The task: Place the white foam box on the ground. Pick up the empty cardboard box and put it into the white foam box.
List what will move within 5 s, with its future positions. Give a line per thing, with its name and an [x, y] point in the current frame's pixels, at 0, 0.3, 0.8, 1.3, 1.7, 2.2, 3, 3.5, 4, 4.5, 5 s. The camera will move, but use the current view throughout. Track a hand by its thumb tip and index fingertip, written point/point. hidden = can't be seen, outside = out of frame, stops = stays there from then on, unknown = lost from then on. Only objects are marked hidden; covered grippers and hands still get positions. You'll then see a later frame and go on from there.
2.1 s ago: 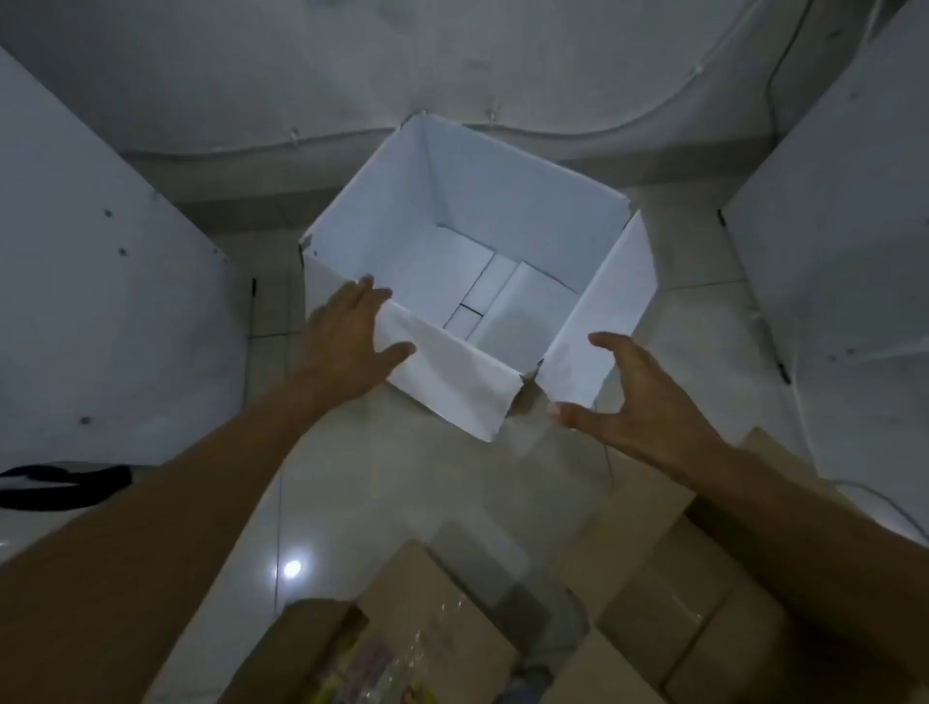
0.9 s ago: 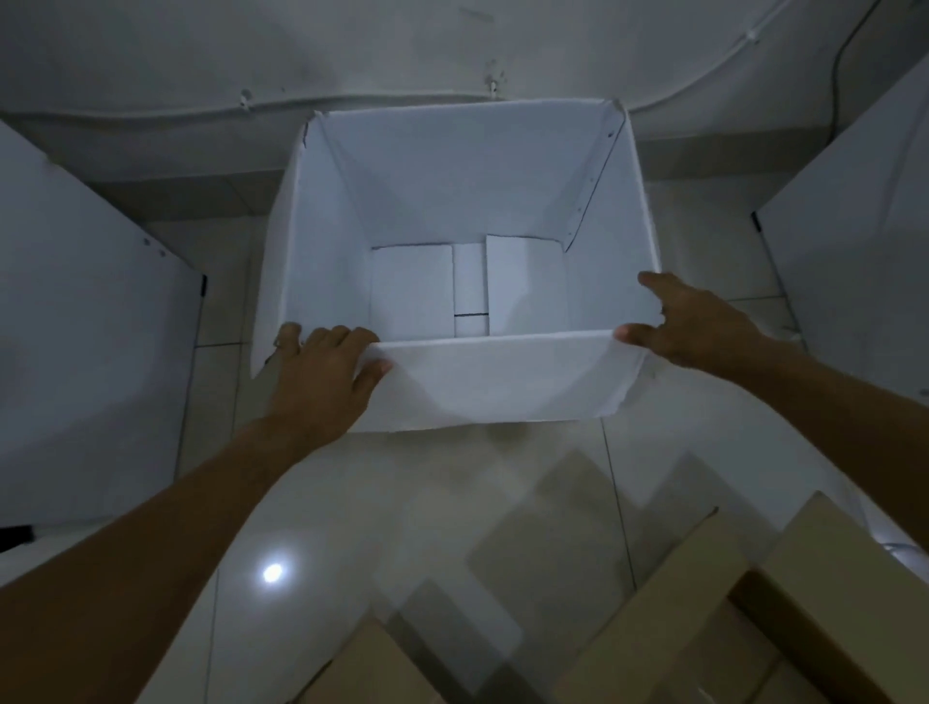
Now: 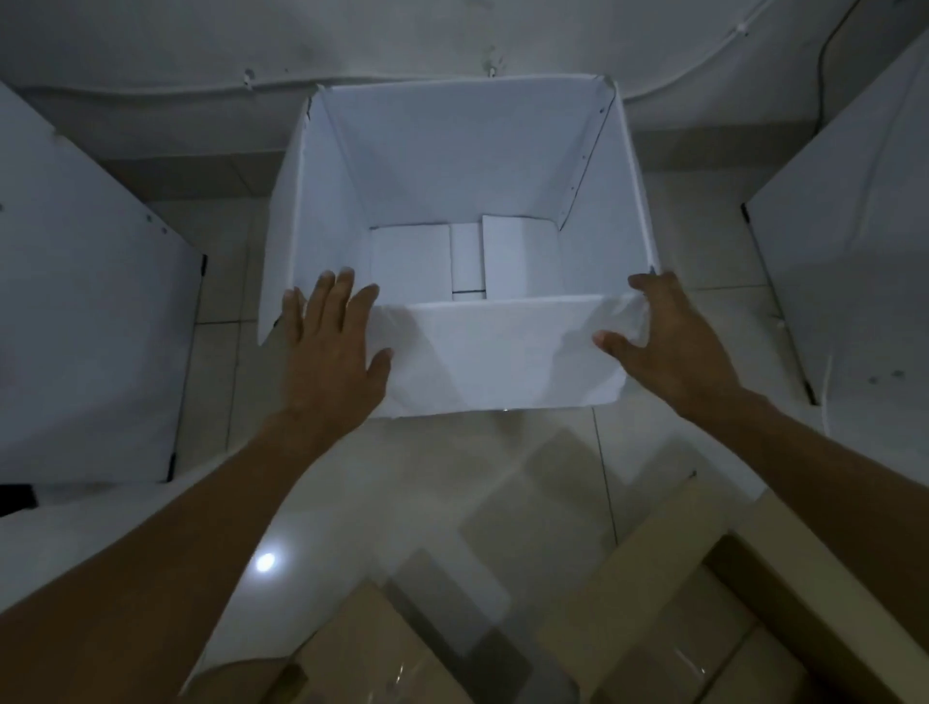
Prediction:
large white box: [462, 250] [474, 384] stops
empty brown cardboard box: [726, 631] [726, 631] [726, 631] [691, 650] [704, 652] [691, 607] [701, 604] stops
small cardboard box with yellow print inside: [356, 660] [356, 660] [356, 660] [356, 660] [356, 660] [356, 660] [356, 660] [356, 660] [356, 660] outside outside
left hand: [383, 351]/[368, 291] [434, 484]/[420, 427] outside/[570, 682] [619, 676]/[575, 601] outside/[583, 685] outside outside outside outside outside outside
right hand: [594, 336]/[630, 280] [628, 494]/[652, 423] outside outside outside outside outside outside outside outside/[441, 673] outside

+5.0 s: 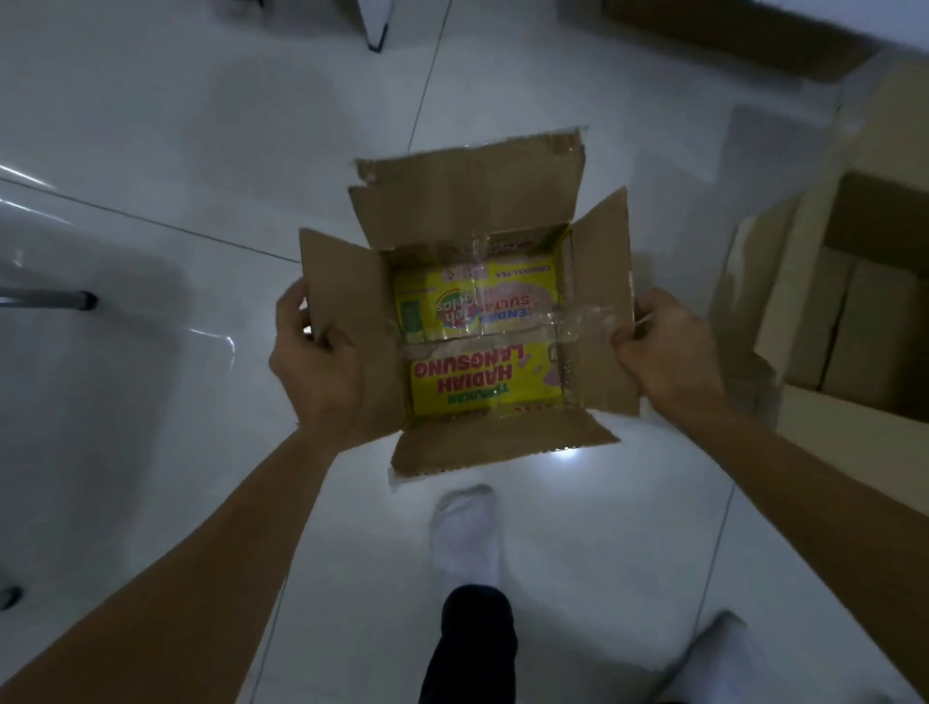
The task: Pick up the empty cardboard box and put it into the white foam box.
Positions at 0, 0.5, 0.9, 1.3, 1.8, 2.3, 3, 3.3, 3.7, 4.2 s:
empty brown cardboard box: [864, 298] [864, 298] [864, 298] [864, 298] [864, 298] [864, 298] outside outside outside outside
small cardboard box with yellow print inside: [476, 331] [482, 322] [483, 323] [469, 311] stops
left hand: [325, 326]/[307, 280] [330, 279]/[327, 216] [337, 277]/[328, 215] [410, 289]/[377, 228] [763, 338]/[692, 303] [822, 301]/[749, 256] outside outside unknown
right hand: [619, 321]/[623, 316] [611, 364]/[616, 351] [619, 371]/[625, 352] [667, 431]/[689, 386] outside outside outside outside unknown

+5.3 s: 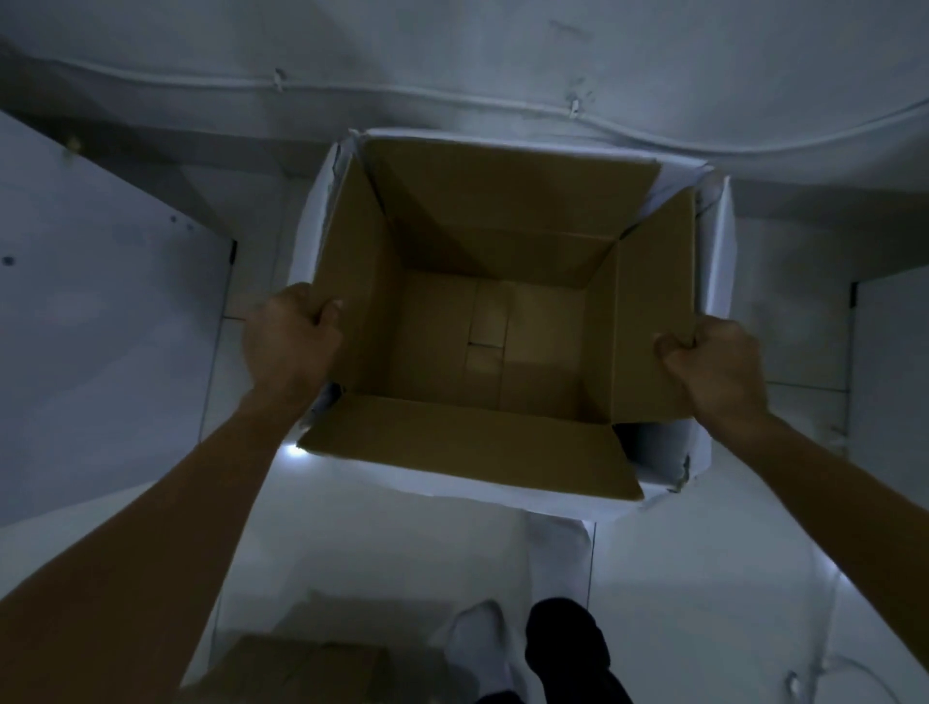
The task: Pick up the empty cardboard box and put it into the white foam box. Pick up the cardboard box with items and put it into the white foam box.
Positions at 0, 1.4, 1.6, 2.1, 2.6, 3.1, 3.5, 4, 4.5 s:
empty brown cardboard box: [493, 319] [509, 291] stops
small cardboard box with yellow print inside: [298, 674] [298, 674] [298, 674] [298, 674] [298, 674] outside outside outside [457, 340]
left hand: [334, 298]/[325, 315] [355, 508]/[332, 468] [329, 690]/[314, 647] outside outside outside outside outside [115, 316]/[139, 347]
right hand: [663, 326]/[669, 347] [566, 509]/[557, 471] [529, 695]/[521, 634] outside outside outside outside outside [803, 364]/[788, 373]

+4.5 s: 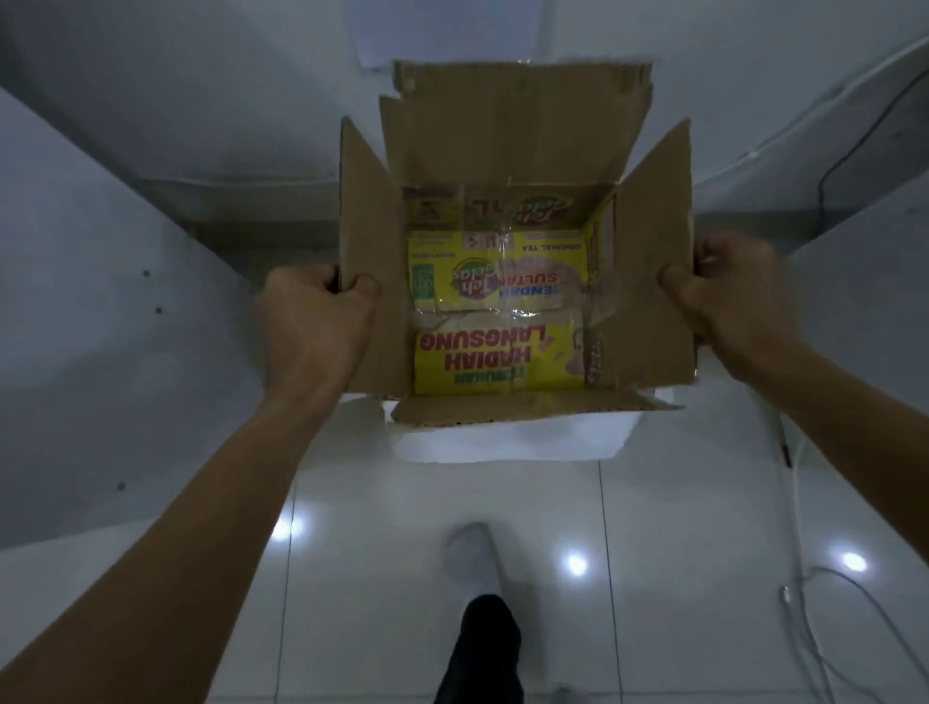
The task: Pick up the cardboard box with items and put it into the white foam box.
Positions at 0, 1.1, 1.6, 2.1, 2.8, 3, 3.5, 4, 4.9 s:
large white box: [515, 433] [515, 433] [515, 433] [515, 433] [515, 433] [509, 277] [552, 277] [713, 321] [819, 346]
empty brown cardboard box: [508, 300] [508, 300] [508, 300] [508, 300] [508, 300] [503, 297] [536, 300] [655, 336] [720, 345]
small cardboard box with yellow print inside: [501, 298] [500, 313] [494, 308] [490, 309] [496, 296] [496, 298] [532, 292] [662, 334] [721, 353]
left hand: [360, 276]/[352, 301] [477, 344]/[450, 303] [507, 333]/[451, 319] [499, 345]/[464, 335] [409, 315]/[371, 268] [399, 314]/[384, 312] [425, 310]/[427, 312] [560, 349]/[555, 352] [626, 359]/[605, 359]
right hand: [666, 259]/[666, 270] [536, 346]/[520, 317] [518, 318]/[508, 305] [502, 297]/[489, 279] [605, 299]/[640, 260] [596, 311]/[631, 297] [648, 311]/[657, 308] [779, 341]/[788, 342] [842, 359]/[863, 347]

